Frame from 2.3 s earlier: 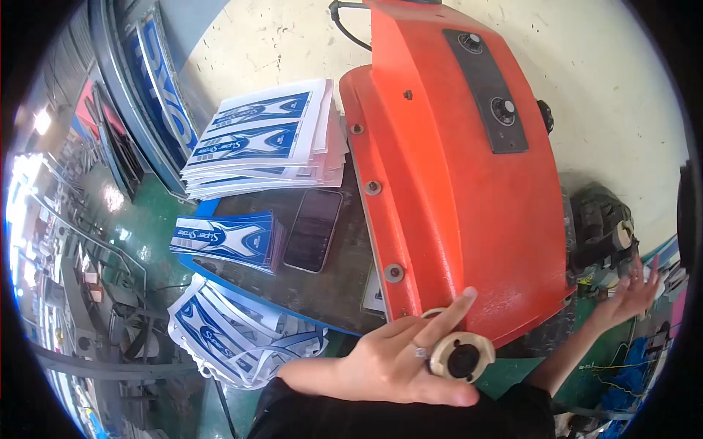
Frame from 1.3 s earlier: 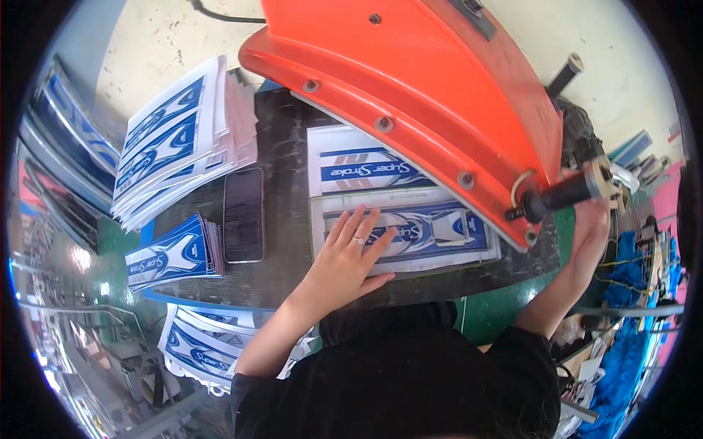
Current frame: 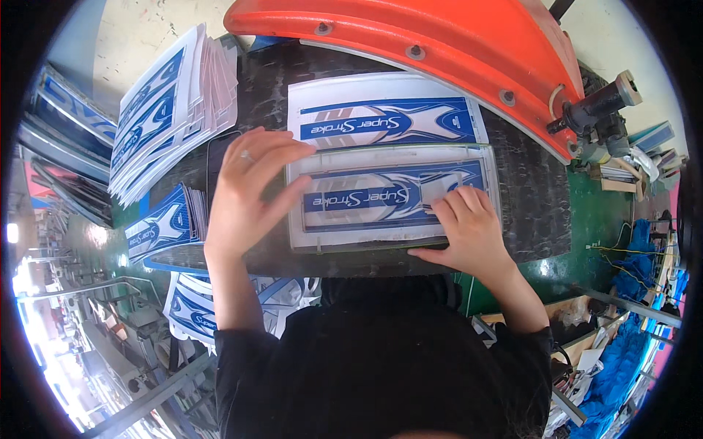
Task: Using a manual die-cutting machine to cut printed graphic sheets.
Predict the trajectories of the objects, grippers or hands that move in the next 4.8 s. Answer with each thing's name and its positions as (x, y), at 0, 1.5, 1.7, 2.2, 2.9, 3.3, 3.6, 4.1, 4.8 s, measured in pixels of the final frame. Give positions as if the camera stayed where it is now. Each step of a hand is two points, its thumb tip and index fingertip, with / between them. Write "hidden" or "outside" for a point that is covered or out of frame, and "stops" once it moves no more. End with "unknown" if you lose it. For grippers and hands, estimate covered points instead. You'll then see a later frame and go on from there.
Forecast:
clear green-edged cutting die: (393, 198) (384, 197) (380, 203) (393, 179) (484, 134) (469, 135) (462, 135) (448, 147) (547, 123)
blue cut-out graphic piece: (393, 199) (386, 191) (382, 196) (365, 190) (162, 231) (176, 225) (177, 224) (163, 227) (163, 227)
left hand: (297, 177)/(303, 152) (365, 247)/(353, 188) (358, 251)/(343, 195) (277, 208)/(251, 162) (108, 244)/(110, 235) (126, 240)/(126, 234) (127, 240)/(127, 235) (162, 211)/(159, 193) (288, 202)/(288, 170)
right hand: (417, 251)/(437, 208) (430, 250)/(448, 206) (433, 249)/(453, 210) (453, 244)/(483, 200) (485, 230)/(503, 191) (477, 235)/(501, 191) (477, 230)/(499, 193) (468, 239)/(497, 190) (507, 233)/(522, 191)

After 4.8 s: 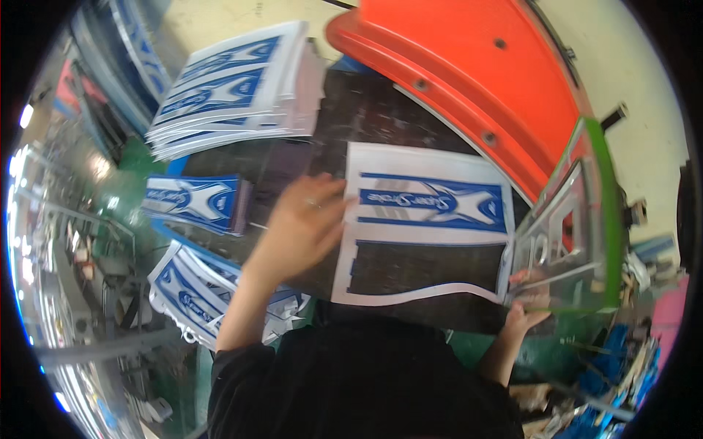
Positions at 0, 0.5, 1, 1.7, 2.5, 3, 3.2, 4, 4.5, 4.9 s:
clear green-edged cutting die: (566, 225) (441, 216) (422, 247) (435, 249) (434, 252) (435, 253) (435, 253) (435, 254) (435, 256) (430, 250)
printed graphic sheet: (426, 225) (424, 268) (415, 273) stops
left hand: (338, 226)/(349, 198) (373, 307)/(400, 268) (344, 279)/(353, 196) (341, 278)/(329, 198) (333, 281)/(324, 206) (331, 285)/(324, 205) unknown
right hand: (511, 306)/(530, 275) (475, 301)/(518, 262) (433, 300)/(455, 267) (473, 304)/(520, 239) (472, 307)/(517, 243) (470, 308)/(516, 243) unknown

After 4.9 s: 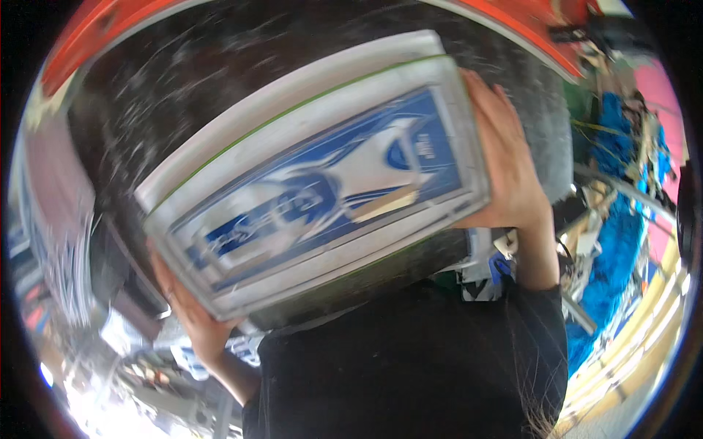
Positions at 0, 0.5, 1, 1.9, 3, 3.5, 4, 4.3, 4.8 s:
clear green-edged cutting die: (319, 189) (307, 192) (317, 178) (249, 164) (303, 196) (309, 201) (306, 196) (303, 198) (307, 210)
left hand: (254, 304)/(172, 252) (268, 281)/(182, 230) (283, 275)/(181, 223) (287, 224)/(185, 178) (273, 284)/(175, 228) (281, 290)/(180, 233) (272, 281)/(180, 232) (270, 279)/(179, 230) (273, 283)/(178, 236)
right hand: (434, 213)/(457, 86) (448, 202)/(466, 85) (470, 184)/(485, 97) unknown

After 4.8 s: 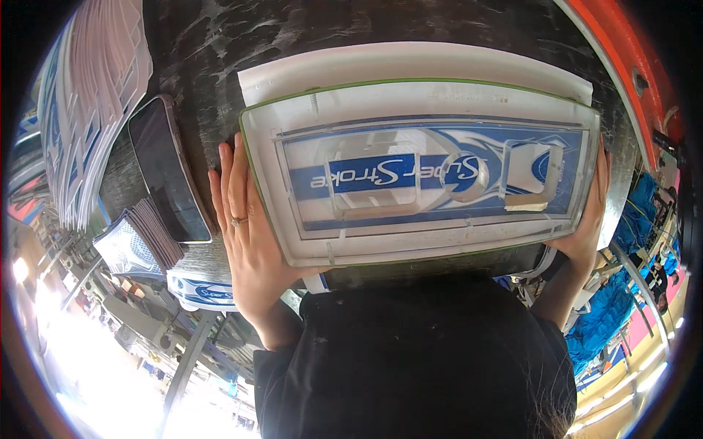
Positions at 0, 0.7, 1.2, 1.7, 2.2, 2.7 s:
clear green-edged cutting die: (423, 176) (424, 153) (424, 156) (437, 161) (431, 159) (422, 171)
left hand: (345, 238)/(257, 152) (321, 241)/(238, 159) (315, 246)/(231, 162) unknown
right hand: (527, 224)/(583, 144) (516, 235)/(583, 140) (515, 232)/(579, 138) (515, 246)/(580, 139) (518, 232)/(584, 141) (533, 245)/(586, 146)

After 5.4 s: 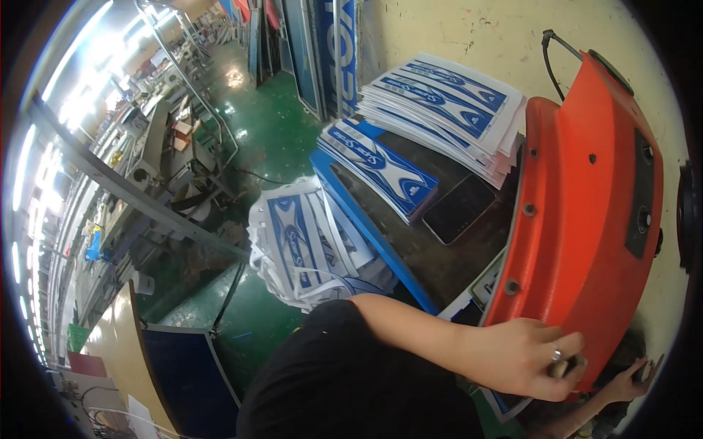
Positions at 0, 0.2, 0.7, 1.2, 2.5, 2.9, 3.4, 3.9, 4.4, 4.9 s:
orange press swing arm: (588, 225) (578, 233) (575, 244) (589, 253) (609, 202) (614, 215) stops
left hand: (549, 381)/(570, 367) (539, 376)/(547, 354) (518, 380)/(536, 347) (527, 406)/(576, 400) (474, 303)/(497, 282) (478, 321)/(500, 298) (478, 323)/(500, 301) (478, 328)/(499, 306) (485, 337)/(501, 307) (493, 347)/(507, 315)

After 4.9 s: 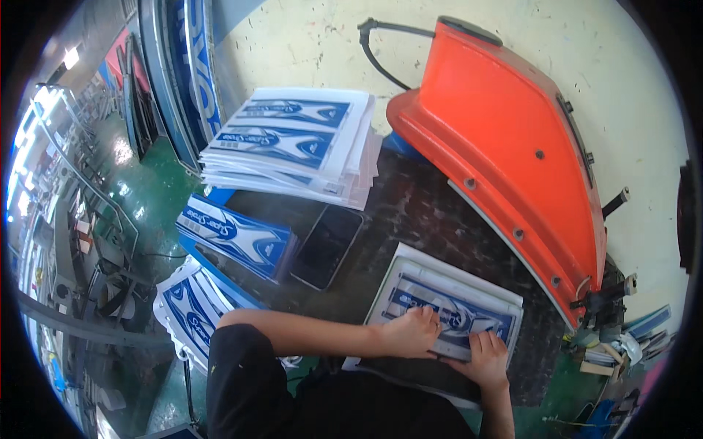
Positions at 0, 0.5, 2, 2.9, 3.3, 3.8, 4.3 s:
clear green-edged cutting die: (448, 313) (448, 313) (455, 290) (447, 307) (491, 306) (522, 367) (526, 361)
printed graphic sheet: (439, 329) (439, 329) (440, 342) (460, 347) stops
blue cut-out graphic piece: (448, 314) (448, 314) (453, 290) (448, 309) (489, 316) (542, 343) (546, 354)
left hand: (429, 355)/(428, 322) (433, 348)/(425, 320) (415, 233)/(422, 236) (396, 214)/(405, 231) (414, 233)/(415, 238) (502, 427)/(525, 316) (579, 374)/(568, 300)
right hand: (443, 360)/(472, 340) (446, 352)/(472, 334) (490, 300)/(502, 286) (415, 285)/(436, 265) (507, 294)/(543, 278) (546, 353)/(601, 331) (548, 357)/(597, 328)

